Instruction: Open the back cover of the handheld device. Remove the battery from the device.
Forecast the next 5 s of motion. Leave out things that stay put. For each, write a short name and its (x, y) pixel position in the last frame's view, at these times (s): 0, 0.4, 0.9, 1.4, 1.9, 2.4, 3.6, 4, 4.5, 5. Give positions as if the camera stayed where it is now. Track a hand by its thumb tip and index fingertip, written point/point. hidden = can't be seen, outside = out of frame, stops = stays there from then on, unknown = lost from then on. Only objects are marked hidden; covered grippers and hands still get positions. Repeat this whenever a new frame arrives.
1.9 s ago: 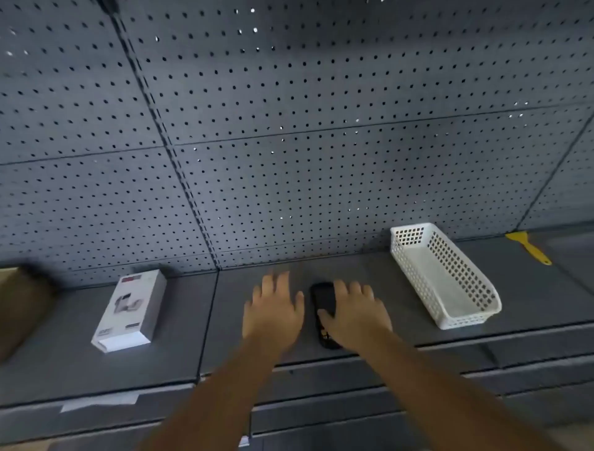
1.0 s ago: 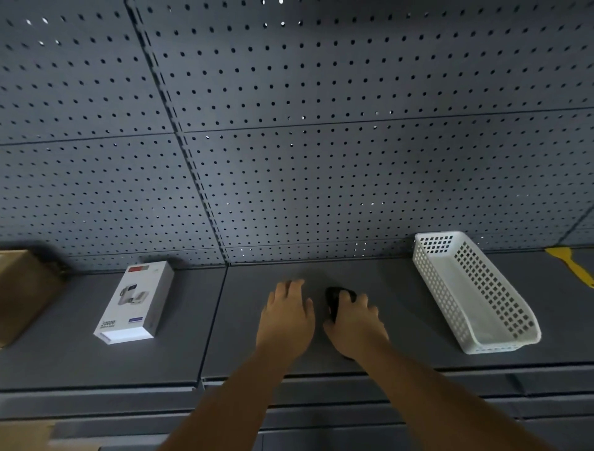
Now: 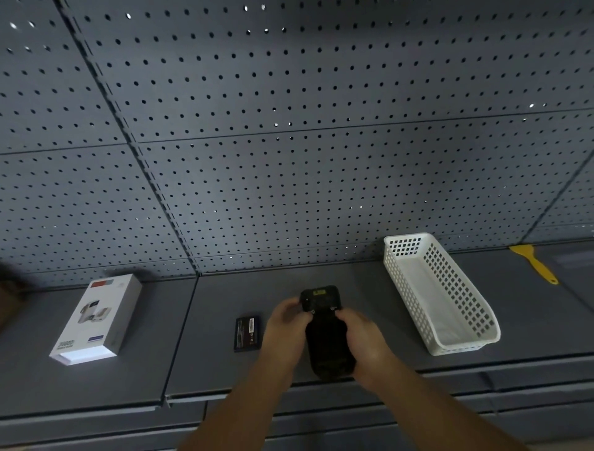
black handheld scanner device: (327, 333) (328, 335) (328, 333) (330, 337) (327, 332) (328, 336) (338, 326) (338, 326) (339, 327) (340, 334)
black back cover: (329, 346) (330, 347) (331, 345) (333, 350) (330, 345) (332, 348) (297, 340) (299, 337) hidden hidden
left hand: (311, 317)/(309, 301) (315, 318)/(314, 293) (313, 310)/(313, 288) (316, 314)/(314, 294) (315, 302)/(316, 284) (334, 322)/(321, 311) (305, 345)/(284, 322) (301, 334)/(288, 323) (336, 353)/(343, 320) (341, 358)/(346, 323)
right hand: (338, 312)/(325, 315) (338, 316)/(325, 317) (339, 312)/(326, 316) (338, 312)/(327, 318) (348, 307)/(316, 309) (341, 311)/(307, 315) (357, 304)/(323, 309) (357, 303)/(324, 308) (353, 303)/(319, 311) (350, 311)/(320, 318)

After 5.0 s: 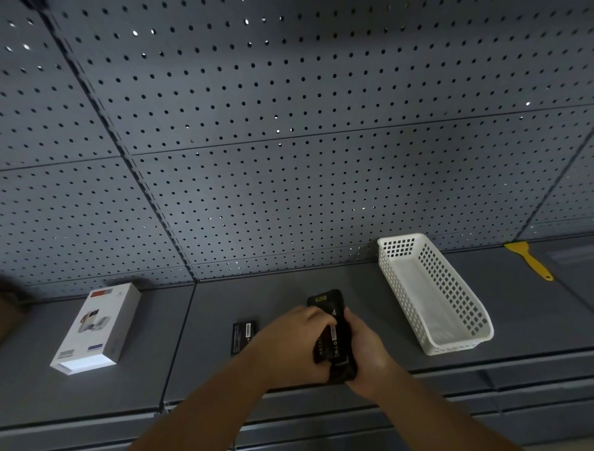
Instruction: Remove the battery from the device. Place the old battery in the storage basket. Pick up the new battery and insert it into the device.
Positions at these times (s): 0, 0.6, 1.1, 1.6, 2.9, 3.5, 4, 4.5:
black handheld scanner device: (334, 336) (340, 328) (386, 324) (484, 342) (500, 343) (370, 332) (314, 335) (311, 334)
old black battery: (332, 342) (333, 333) (344, 291) (429, 289) (439, 324) (433, 318) stops
left hand: (334, 360)/(338, 325) (335, 353)/(340, 313) (353, 311)/(351, 273) (436, 309)/(430, 275) (446, 296)/(444, 278) (333, 286)/(333, 267) (247, 349)/(251, 319) (243, 359)/(249, 317)
right hand: (343, 313)/(314, 321) (354, 304)/(322, 312) (407, 300)/(370, 302) (519, 323)/(472, 310) (541, 327)/(488, 311) (394, 306)/(356, 308) (332, 309)/(297, 320) (328, 308)/(294, 319)

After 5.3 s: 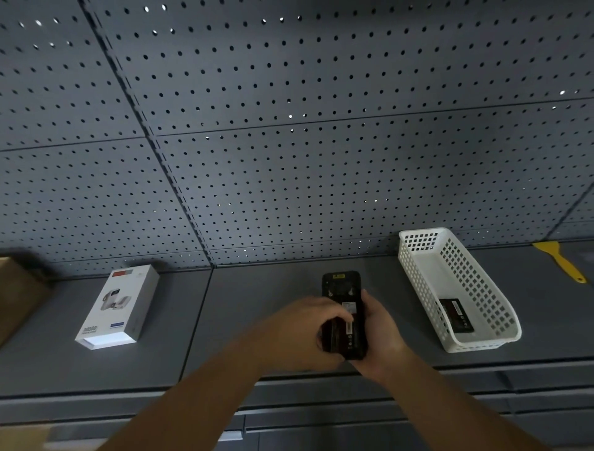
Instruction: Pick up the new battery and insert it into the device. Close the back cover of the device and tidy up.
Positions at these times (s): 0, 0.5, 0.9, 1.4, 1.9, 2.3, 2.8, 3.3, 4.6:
black handheld scanner device: (344, 315) (343, 317) (343, 320) (342, 319) (343, 326) (345, 328) (347, 330) (342, 328) (337, 326)
black back cover: (298, 348) (298, 348) (298, 348) (298, 348) (298, 348) (299, 345) (296, 340) (317, 308) (335, 337)
left hand: (338, 355)/(352, 319) (341, 344)/(349, 308) (341, 343)/(347, 308) (346, 344)/(345, 310) (306, 319)/(311, 303) (301, 357)/(295, 313) (295, 339)/(294, 321) (308, 302)/(312, 285) (334, 331)/(335, 303)
right hand: (361, 291)/(327, 297) (361, 293)/(327, 296) (361, 296)/(326, 300) (360, 294)/(326, 297) (361, 302)/(326, 309) (363, 303)/(329, 312) (366, 305)/(334, 312) (359, 303)/(325, 308) (356, 301)/(321, 305)

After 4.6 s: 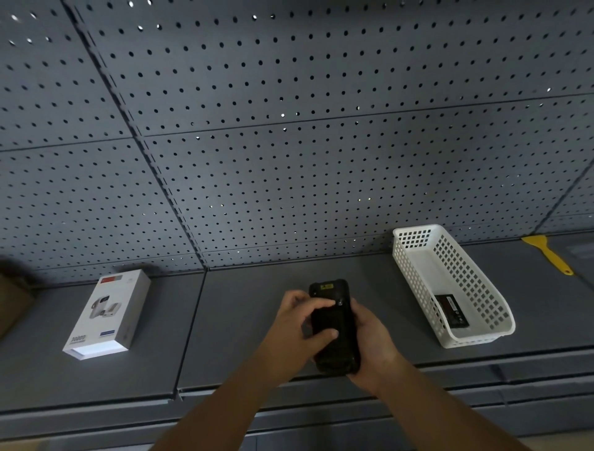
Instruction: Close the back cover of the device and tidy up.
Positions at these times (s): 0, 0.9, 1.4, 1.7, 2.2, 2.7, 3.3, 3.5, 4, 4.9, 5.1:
black handheld scanner device: (335, 326) (326, 335) (325, 335) (324, 333) (323, 333) (321, 337) (322, 342) (322, 343) (321, 348) (325, 332) (317, 329)
black back cover: (333, 337) (326, 349) (326, 350) (325, 347) (324, 347) (322, 351) (323, 357) (324, 357) (323, 361) (326, 349) hidden
left hand: (332, 332)/(332, 303) (321, 319)/(318, 322) (321, 334)/(317, 327) (320, 345)/(319, 327) (318, 359)/(315, 330) (313, 334)/(312, 333) (311, 335)/(303, 317) (311, 334)/(309, 321) (311, 338)/(308, 327) (324, 330)/(313, 318) (332, 323)/(328, 317)
right hand: (353, 301)/(318, 305) (328, 324)/(319, 322) (330, 335)/(323, 328) (327, 346)/(321, 323) (326, 356)/(320, 327) (325, 334)/(321, 328) (328, 332)/(333, 313) (328, 332)/(329, 319) (326, 336)/(330, 324) (325, 323)/(328, 315) (336, 307)/(320, 315)

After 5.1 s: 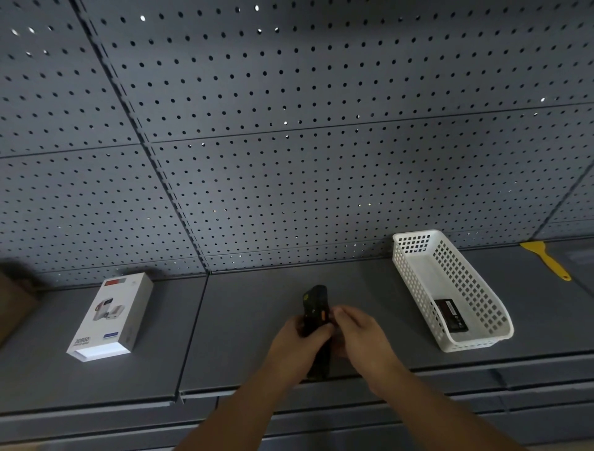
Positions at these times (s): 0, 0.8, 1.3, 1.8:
left hand: (333, 326)/(329, 320) (303, 318)/(310, 325) (305, 328)/(310, 338) (303, 327)/(307, 335)
right hand: (336, 310)/(321, 318) (331, 325)/(327, 323) (333, 330)/(331, 330) (332, 327)/(334, 323)

